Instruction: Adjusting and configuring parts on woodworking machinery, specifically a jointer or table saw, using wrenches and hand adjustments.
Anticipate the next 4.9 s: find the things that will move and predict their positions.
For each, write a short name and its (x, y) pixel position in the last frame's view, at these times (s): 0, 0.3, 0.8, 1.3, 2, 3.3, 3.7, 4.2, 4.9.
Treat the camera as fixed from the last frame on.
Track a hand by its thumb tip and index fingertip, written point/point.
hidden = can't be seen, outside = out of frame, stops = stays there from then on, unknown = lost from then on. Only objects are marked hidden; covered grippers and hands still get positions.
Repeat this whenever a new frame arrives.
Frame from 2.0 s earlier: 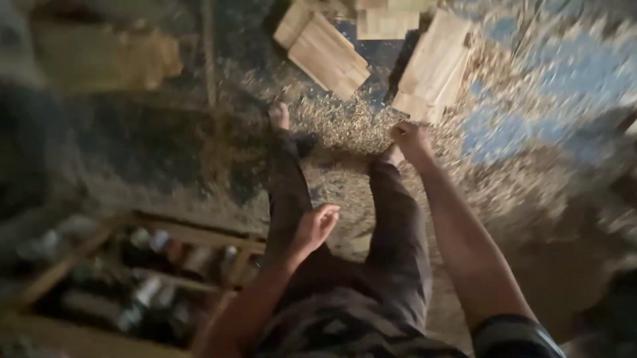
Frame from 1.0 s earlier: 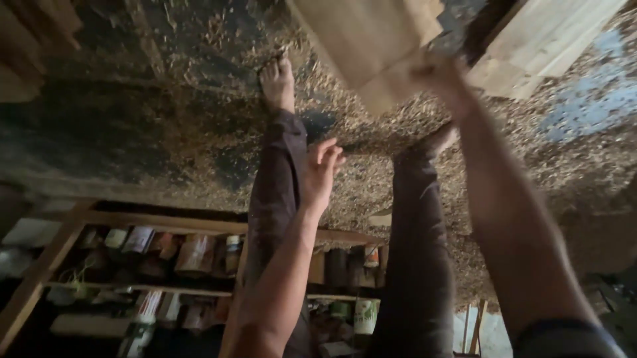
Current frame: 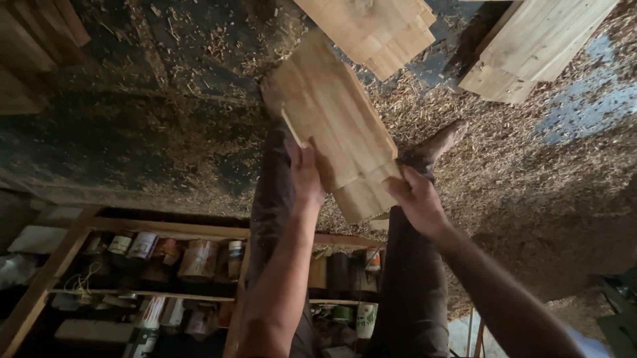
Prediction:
wooden board with tenon ends: (333, 124) (348, 142) (342, 144) (368, 148) (384, 154) (385, 156) (362, 118) (360, 7) outside
left hand: (306, 145)/(301, 133) (330, 148)/(324, 133) (325, 158)/(316, 134) (331, 153)/(342, 149) (343, 153)/(365, 158) (345, 153)/(364, 159) (322, 144)/(318, 132) (343, 152)/(339, 134) (360, 159)/(363, 163)
right hand: (388, 185)/(390, 187) (399, 177)/(399, 176) (390, 185)/(377, 189) (377, 227)/(392, 214) (369, 243)/(393, 225) (369, 244)/(391, 225) (401, 198)/(403, 184) (419, 54)/(425, 42) outside

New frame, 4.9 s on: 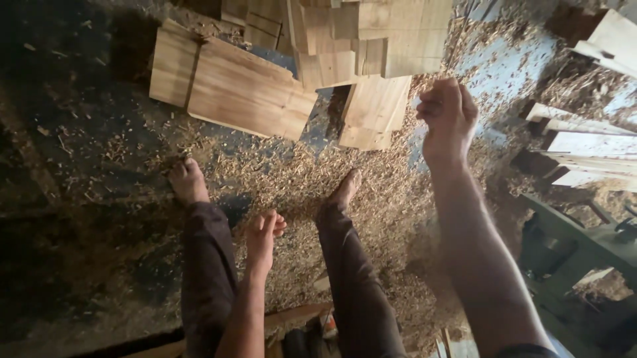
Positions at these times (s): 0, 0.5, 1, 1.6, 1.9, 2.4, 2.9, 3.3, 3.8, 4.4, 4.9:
wooden board with tenon ends: (418, 25) (393, 22) (338, 189) (390, 240) (409, 154) outside (336, 53) (336, 53) (336, 53) (336, 53) (368, 3)
left hand: (273, 213)/(277, 216) (279, 217)/(285, 215) (303, 200)/(331, 181) (393, 251)/(364, 240) (414, 219)/(379, 176) (335, 198)/(324, 178) (325, 207)/(319, 197) (352, 229)/(349, 225) (365, 231)/(361, 224) (357, 214)/(359, 212) (361, 193)/(364, 188)
right hand: (450, 84)/(438, 89) (417, 40)/(408, 50) (435, 322)/(443, 316) (441, 321)/(446, 319) (446, 251)/(447, 255) (388, 25)/(402, 45) (387, 159)/(388, 163) (351, 173)/(345, 170) (373, 166)/(367, 156) (413, 119)/(409, 116) (189, 97)/(189, 91)

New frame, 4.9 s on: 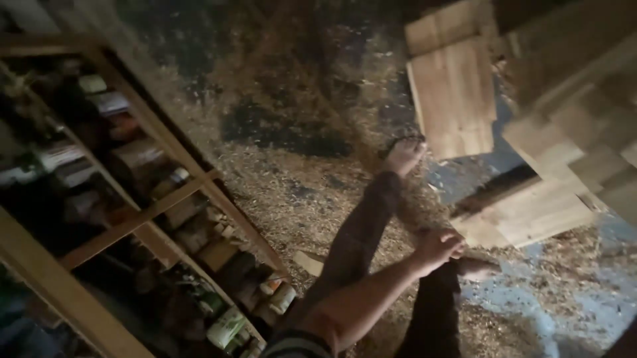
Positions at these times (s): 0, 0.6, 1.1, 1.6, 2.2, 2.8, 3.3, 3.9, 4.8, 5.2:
wooden board with tenon ends: (617, 153) outside outside outside (522, 310) outside outside outside hidden hidden
wooden board with tenon ends: hidden hidden hidden hidden hidden hidden hidden hidden (544, 99) (606, 105)
left hand: (458, 239)/(461, 240) (458, 243)/(462, 245) (463, 243)/(469, 245) (455, 244)/(459, 245) (457, 240)/(460, 242) (456, 230)/(454, 232) (454, 236)/(454, 238) (468, 224)/(472, 225) (469, 237)/(469, 240) (475, 235)/(477, 236)
right hand: (506, 76)/(506, 73) outside outside outside outside/(510, 351) outside outside outside outside outside

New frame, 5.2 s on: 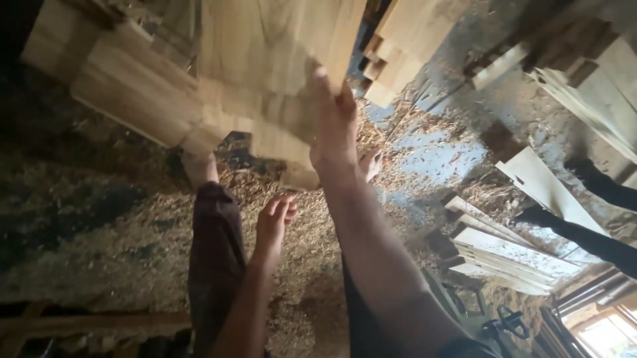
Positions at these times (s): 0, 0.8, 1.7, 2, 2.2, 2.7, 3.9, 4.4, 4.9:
wooden board with tenon ends: (279, 45) (457, 32) (453, 14) hidden hidden hidden hidden hidden hidden
wooden board with tenon ends: hidden (266, 37) (331, 45) (462, 30) (454, 24) (469, 7) stops
wooden board with tenon ends: hidden hidden hidden (260, 33) (260, 33) (260, 33) (440, 72) (340, 214) (306, 221)
wooden board with tenon ends: hidden hidden hidden hidden hidden hidden (264, 25) (264, 25) (267, 53)
left hand: (288, 201)/(293, 198) (283, 200)/(288, 199) (287, 198)/(291, 195) (284, 198)/(287, 196) (284, 197)/(288, 196) (288, 197)/(293, 197) (293, 195)/(297, 194) (303, 200)/(303, 188) (302, 219)/(278, 188)
right hand: (318, 70)/(328, 65) (442, 59)/(438, 52) (361, 102)/(344, 93) (456, 70)/(443, 65) (445, 58)/(443, 62) (306, 95)/(305, 87) (416, 166)/(424, 164) (378, 275)/(368, 268) (310, 65)/(318, 62)

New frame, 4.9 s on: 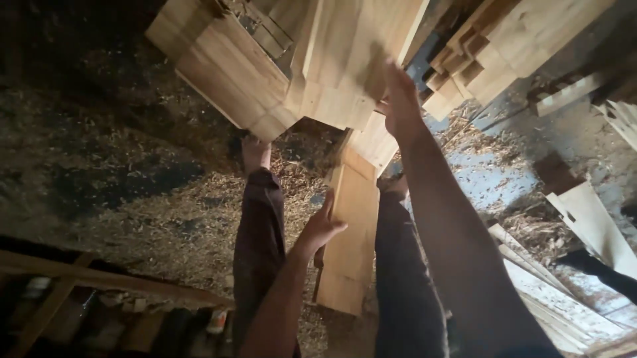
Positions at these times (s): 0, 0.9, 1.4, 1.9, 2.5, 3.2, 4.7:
wooden board with tenon ends: (350, 224) outside outside outside outside (383, 261) (381, 186)
wooden board with tenon ends: (360, 50) outside outside outside hidden hidden hidden
wooden board with tenon ends: hidden (413, 28) (413, 28) (413, 28) (413, 28) (413, 28) outside
left hand: (347, 221)/(329, 186) outside/(313, 328) outside unknown
right hand: (391, 69)/(396, 68) outside outside outside outside (386, 329)/(379, 317) (392, 242)/(396, 237)

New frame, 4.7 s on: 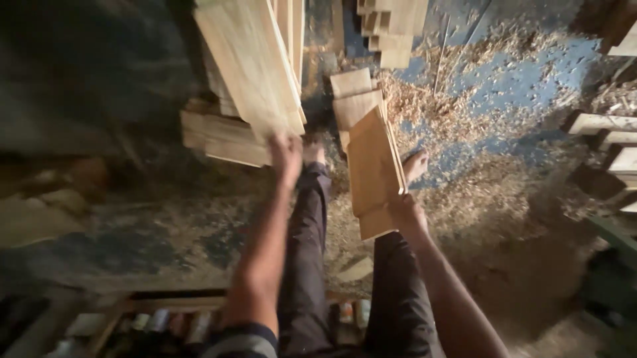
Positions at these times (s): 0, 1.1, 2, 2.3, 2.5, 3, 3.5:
wooden board with tenon ends: (376, 167) outside outside outside outside stops
wooden board with tenon ends: (249, 65) outside outside outside outside outside outside
left hand: (288, 135)/(268, 126) outside outside outside outside outside outside
right hand: (396, 211)/(401, 204) outside outside outside outside outside outside

